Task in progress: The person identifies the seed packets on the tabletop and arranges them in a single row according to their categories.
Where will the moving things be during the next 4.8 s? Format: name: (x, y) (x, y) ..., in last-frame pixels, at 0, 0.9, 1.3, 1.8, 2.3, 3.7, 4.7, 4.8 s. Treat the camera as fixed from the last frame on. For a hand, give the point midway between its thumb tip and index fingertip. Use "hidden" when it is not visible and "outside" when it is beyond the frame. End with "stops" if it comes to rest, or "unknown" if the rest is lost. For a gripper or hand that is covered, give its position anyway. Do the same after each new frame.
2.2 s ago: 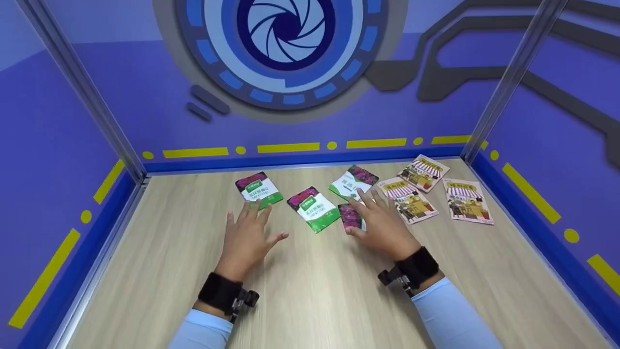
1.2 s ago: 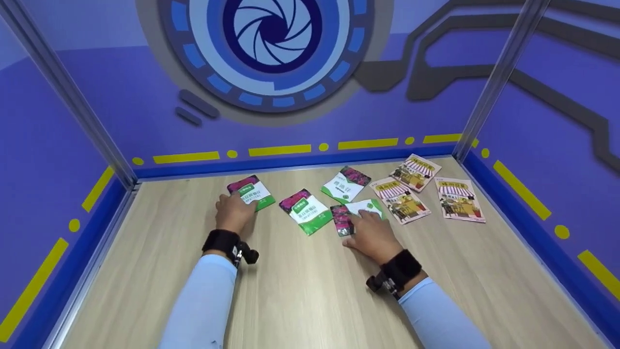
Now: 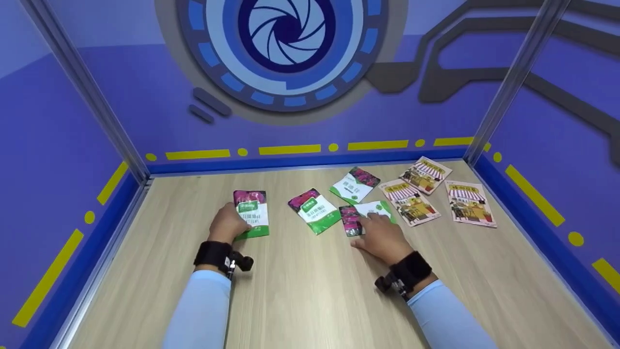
green and white impatiens seed packet: (251, 213) (291, 196) (303, 195) (308, 193) (308, 194) (307, 193) (245, 209) (241, 213)
left hand: (248, 226) (283, 210) (293, 213) (298, 213) (295, 216) (293, 216) (236, 224) (233, 228)
right hand: (360, 234) (334, 207) (323, 207) (329, 209) (330, 209) (330, 212) (360, 222) (361, 224)

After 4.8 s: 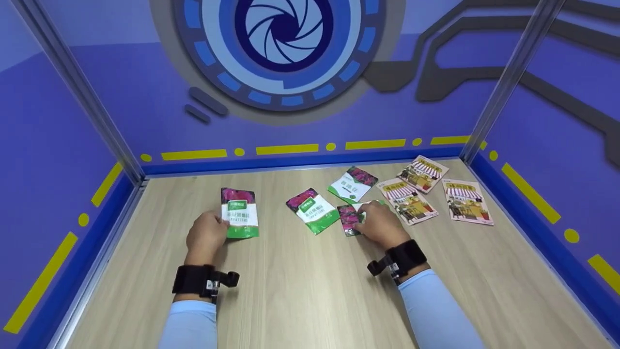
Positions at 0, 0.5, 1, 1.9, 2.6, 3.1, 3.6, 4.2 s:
green and white impatiens seed packet: (239, 213) (233, 220) (233, 220) (213, 220) (208, 222) stops
left hand: (231, 228) (219, 236) (243, 230) (224, 230) (219, 232) (211, 230) (272, 225) (322, 233)

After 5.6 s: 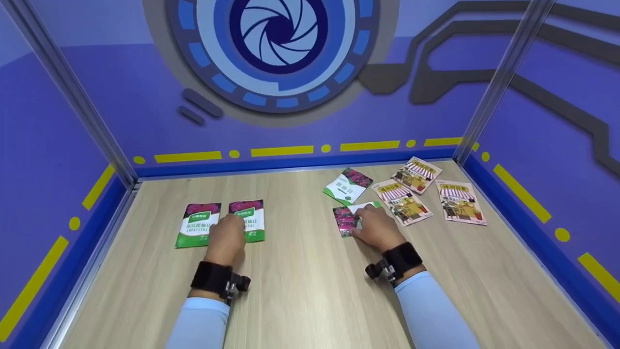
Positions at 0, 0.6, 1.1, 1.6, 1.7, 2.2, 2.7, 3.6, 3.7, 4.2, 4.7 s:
white and green flower seed packet: (359, 218) (359, 218) (359, 218) (347, 224) (339, 230) (320, 230) (315, 221) (300, 228) (299, 225) (285, 219) (280, 218)
left hand: (244, 238) (235, 242) (239, 234) (260, 236) (260, 236) (266, 234) (298, 245) (300, 248) (300, 250) (287, 246) (287, 237)
right hand: (357, 228) (355, 228) (356, 228) (347, 237) (340, 242) (332, 243) (327, 239) (319, 252) (316, 251) (332, 240) (332, 241)

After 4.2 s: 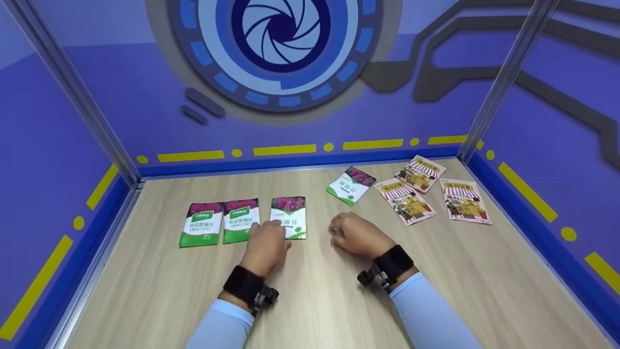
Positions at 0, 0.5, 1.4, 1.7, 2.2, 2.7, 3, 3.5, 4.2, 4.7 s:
white and green flower seed packet: (288, 218) (283, 217) (273, 218) stops
white and green flower seed packet: (352, 185) (352, 185) (352, 185) (352, 185) (352, 185) (352, 185) (352, 185) (352, 185) (351, 197) (330, 211)
right hand: (335, 239) (335, 240) (335, 241) (334, 241) (335, 240) (335, 240) (336, 237) (348, 221) (348, 222) (338, 233)

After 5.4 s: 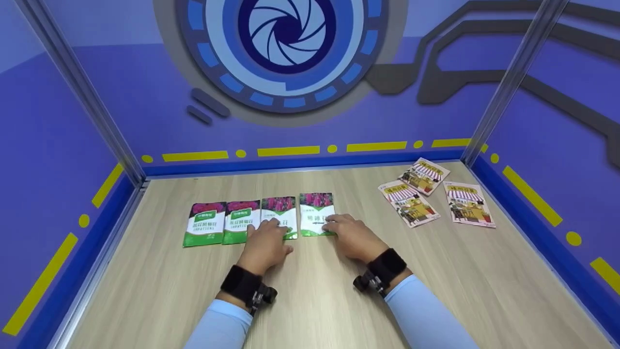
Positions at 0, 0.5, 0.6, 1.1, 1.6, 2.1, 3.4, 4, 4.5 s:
pink seed packet with striped awning: (409, 204) (409, 204) (409, 204) (409, 204) (409, 204) (409, 203) (394, 206) (366, 209) (351, 211)
right hand: (334, 235) (329, 237) (329, 238) (329, 239) (345, 226) (381, 214) (399, 224) (369, 226) (355, 229)

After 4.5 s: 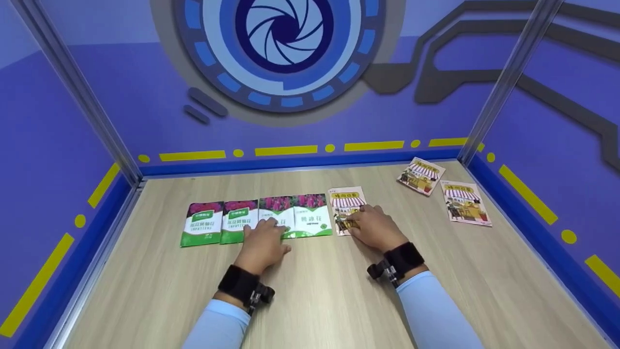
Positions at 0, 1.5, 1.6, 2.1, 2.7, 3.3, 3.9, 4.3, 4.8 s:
pink seed packet with striped awning: (421, 175) (421, 175) (422, 176) (408, 184) (391, 198) (383, 204) stops
right hand: (352, 228) (398, 199) (402, 197) (404, 202) (393, 211) (385, 218) stops

